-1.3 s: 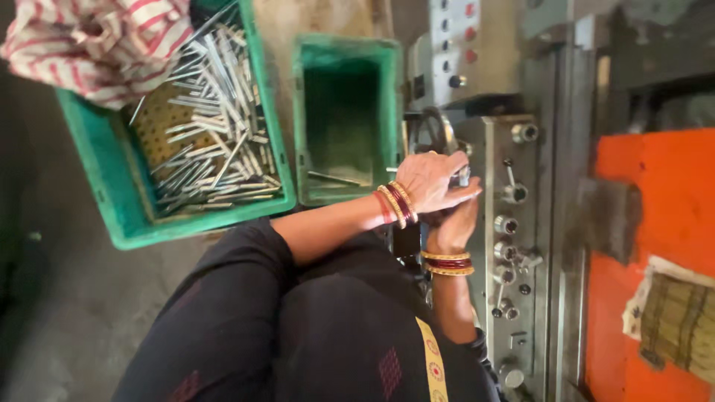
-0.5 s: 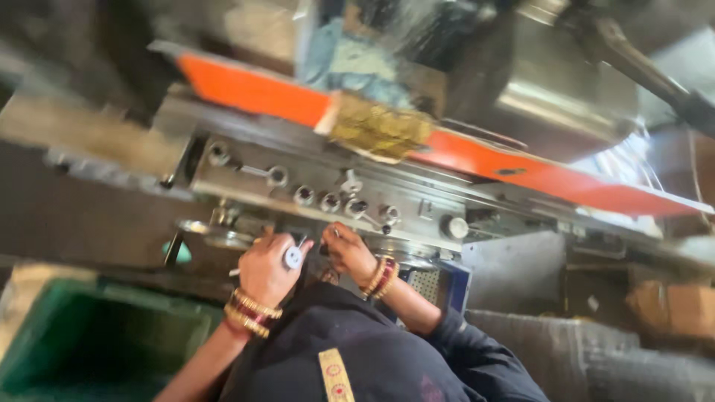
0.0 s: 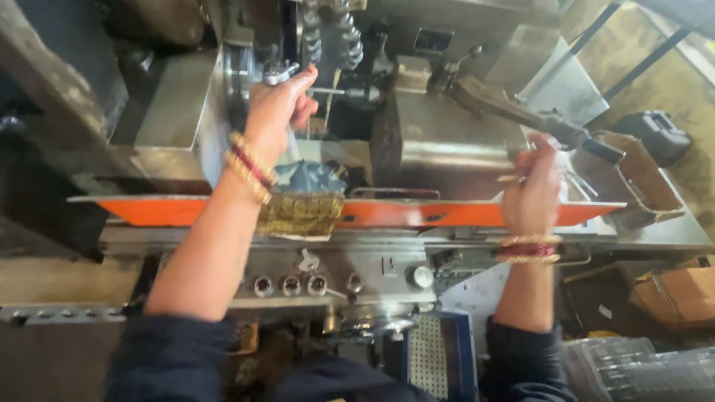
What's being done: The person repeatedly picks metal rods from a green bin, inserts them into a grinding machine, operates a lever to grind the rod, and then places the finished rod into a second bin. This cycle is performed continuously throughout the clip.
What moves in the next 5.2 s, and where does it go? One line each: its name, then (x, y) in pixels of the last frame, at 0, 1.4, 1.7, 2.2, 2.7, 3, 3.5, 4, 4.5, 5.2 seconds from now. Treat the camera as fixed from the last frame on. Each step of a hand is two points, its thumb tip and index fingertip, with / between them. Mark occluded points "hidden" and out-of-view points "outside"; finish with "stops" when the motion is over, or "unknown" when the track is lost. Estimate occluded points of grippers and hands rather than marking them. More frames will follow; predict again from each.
steel rod: (281, 112) hidden hidden (334, 98) (330, 99) (315, 91) (315, 91) (321, 89) stops
steel rod: (316, 89) (318, 86) (317, 86) (318, 99) (333, 110) (318, 102) stops
round metal clamp collar: (277, 76) hidden hidden (316, 79) (308, 86) (289, 81) stops
small metal hex key: (509, 179) hidden hidden hidden hidden hidden hidden hidden (599, 183) (603, 183)
long metal lever with dark grip: (542, 123) (524, 121) (525, 118) (522, 120) (526, 118) (524, 116) (519, 114) (527, 114) stops
left hand: (312, 80)/(309, 94) (321, 70)/(323, 78) (324, 72)/(321, 78) (320, 71)/(326, 79) (315, 76)/(317, 84) (295, 71)/(300, 79) (296, 76)/(301, 81) stops
right hand: (522, 179)/(527, 148) (570, 153)/(577, 145) (572, 154)/(581, 145) (570, 148)/(581, 144) (561, 142)/(584, 141) (561, 142)/(582, 141) (549, 140)/(579, 139) (566, 144)/(582, 139) (565, 144)/(567, 144) (570, 147)/(567, 146)

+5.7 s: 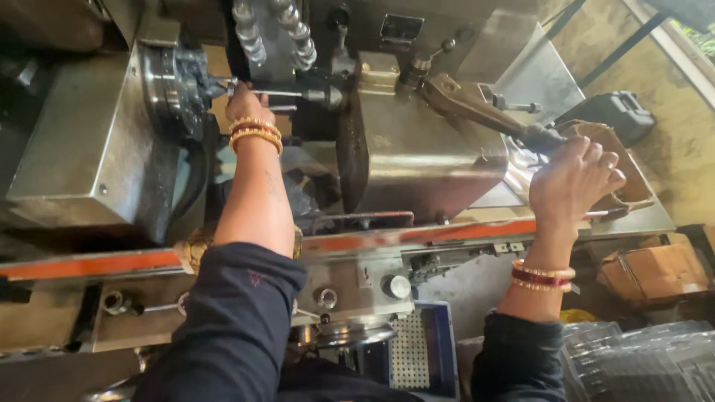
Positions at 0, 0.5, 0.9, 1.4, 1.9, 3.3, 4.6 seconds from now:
steel rod: (273, 108) (213, 235) (150, 370) outside outside hidden outside
round metal clamp collar: hidden (291, 108) outside outside outside (152, 318) (181, 351)
small metal hex key: (598, 213) hidden hidden hidden outside hidden hidden
long metal lever with dark grip: (509, 126) (531, 114) stops
small control lever with black ball tip: (160, 308) (160, 308) (160, 308) (177, 299) (156, 333) stops
left hand: (239, 78)/(250, 82) (299, 139)/(282, 128) outside outside outside outside outside
right hand: (569, 158)/(572, 151) (394, 274)/(371, 265) (231, 343)/(207, 337) (166, 311)/(154, 304) outside (177, 322)/(175, 315) (196, 347)/(200, 351)

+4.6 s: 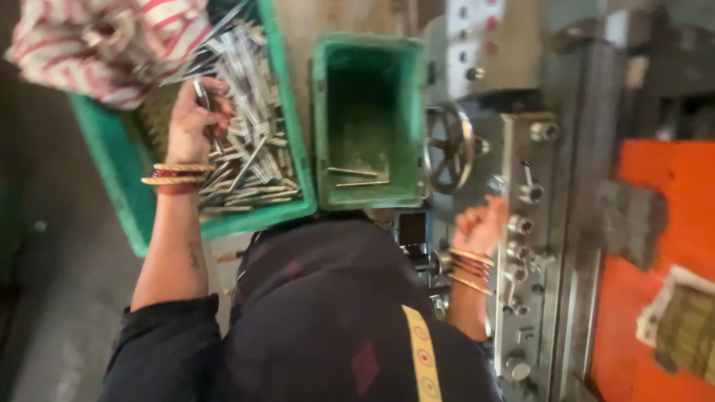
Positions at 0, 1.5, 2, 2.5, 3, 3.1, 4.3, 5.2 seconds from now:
steel rod: (208, 114) (412, 106) outside (456, 12) (442, 160) (436, 160) (533, 281) (605, 385)
round metal clamp collar: (497, 184) (422, 160) outside outside (449, 164) (439, 164) (539, 283) (612, 395)
small metal hex key: hidden hidden (348, 151) (429, 227) (495, 290) (504, 319) (581, 401) outside
left hand: (219, 110)/(219, 89) (446, 158)/(436, 142) outside outside (472, 181)/(452, 161) (471, 181)/(451, 164) (550, 309)/(534, 286) outside/(625, 395)
right hand: (500, 200)/(490, 200) (428, 159)/(412, 188) (324, 164)/(339, 114) (346, 216)/(354, 183) (470, 297)/(489, 286) (485, 318)/(504, 310) (570, 399)/(577, 391) outside

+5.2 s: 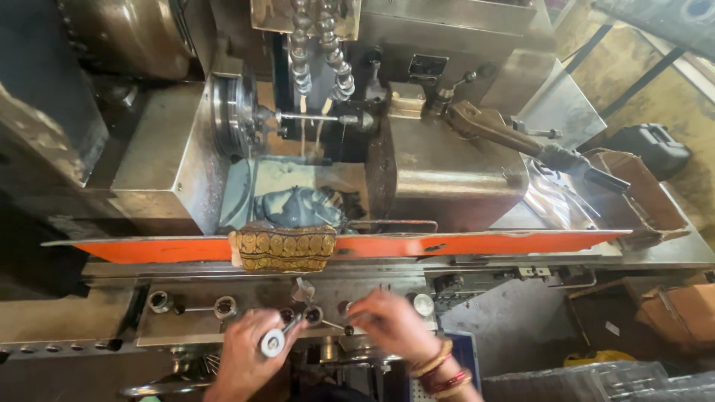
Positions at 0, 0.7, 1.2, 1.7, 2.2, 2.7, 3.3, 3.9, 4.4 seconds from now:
steel rod: (306, 117) (319, 115) (319, 112) (320, 114) (318, 118) (324, 135) (316, 138) (321, 136) (316, 145)
steel rod: (263, 351) (338, 149) hidden hidden hidden (325, 119) (310, 123) (319, 119) (315, 127)
round metal clamp collar: (273, 343) hidden hidden hidden hidden (298, 102) (279, 110) (291, 115) (288, 122)
left hand: (301, 321)/(274, 332) (337, 117)/(332, 118) (331, 104)/(329, 111) (331, 105)/(328, 111) (327, 106)/(331, 112) (311, 102)/(312, 106) (292, 110)/(297, 115) (296, 110)/(304, 112) (295, 110)/(298, 115)
right hand: (358, 319)/(353, 309) (593, 179)/(600, 177) (587, 182)/(596, 182) (586, 188)/(599, 182) (593, 184)/(599, 181) (593, 179)/(592, 177) (579, 171)/(583, 166) (580, 186)/(585, 183) (581, 177)/(587, 174)

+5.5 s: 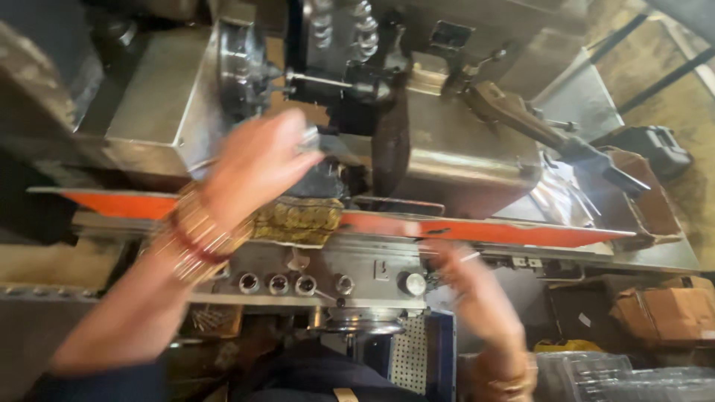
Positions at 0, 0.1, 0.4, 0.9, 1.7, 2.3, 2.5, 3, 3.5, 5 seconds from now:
steel rod: (162, 198) (114, 227) (14, 386) outside outside outside outside outside outside hidden
steel rod: hidden hidden hidden hidden hidden hidden hidden hidden outside (241, 341)
round metal clamp collar: (308, 138) (202, 197) outside outside (127, 393) (167, 286) (175, 287) (210, 294) (164, 318) (234, 302)
small metal hex key: hidden hidden hidden hidden (153, 369) hidden hidden hidden (223, 336) (270, 297)
small control lever with black ball tip: (191, 257) (191, 257) (191, 257) (185, 265) (221, 253) stops
left hand: (310, 163)/(286, 155) (214, 219)/(172, 218) outside outside (125, 393)/(113, 385) outside outside outside outside (236, 306)/(240, 292)
right hand: (456, 263)/(435, 248) (371, 285)/(347, 280) (212, 287)/(180, 276) (170, 281)/(156, 281) (144, 363)/(148, 373) (188, 289)/(193, 284) (202, 278)/(203, 281) (229, 276)/(232, 279) (186, 310)/(191, 308) (273, 295)/(269, 289)

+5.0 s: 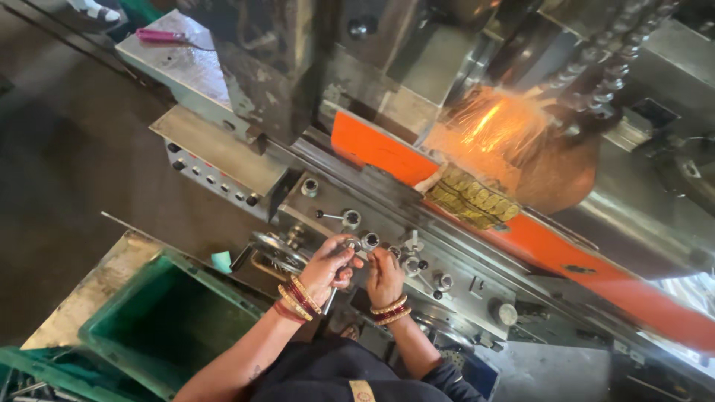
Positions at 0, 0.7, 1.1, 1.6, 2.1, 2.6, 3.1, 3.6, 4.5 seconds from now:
steel rod: (337, 279) (367, 262) (371, 275) (310, 272) (298, 269) (296, 265) (298, 264) (302, 266) (509, 123)
round metal clamp collar: (351, 245) (387, 264) (387, 282) (316, 265) (303, 262) (301, 258) (305, 257) (308, 259) (523, 103)
small metal hex key: (372, 258) hidden hidden (402, 280) (388, 281) (387, 281) (390, 281) (392, 284) outside
left hand: (348, 250)/(352, 241) (403, 257)/(386, 256) (402, 284)/(386, 276) (338, 257)/(316, 266) (325, 251)/(302, 264) (324, 249)/(300, 260) (325, 248)/(301, 260) (330, 251)/(306, 261) (548, 126)/(513, 137)
right hand: (375, 258)/(375, 251) (392, 263)/(391, 283) (400, 263)/(401, 296) (398, 278)/(389, 281) (384, 276)/(375, 281) (383, 277)/(375, 282) (384, 277)/(375, 283) (385, 281)/(377, 286) outside

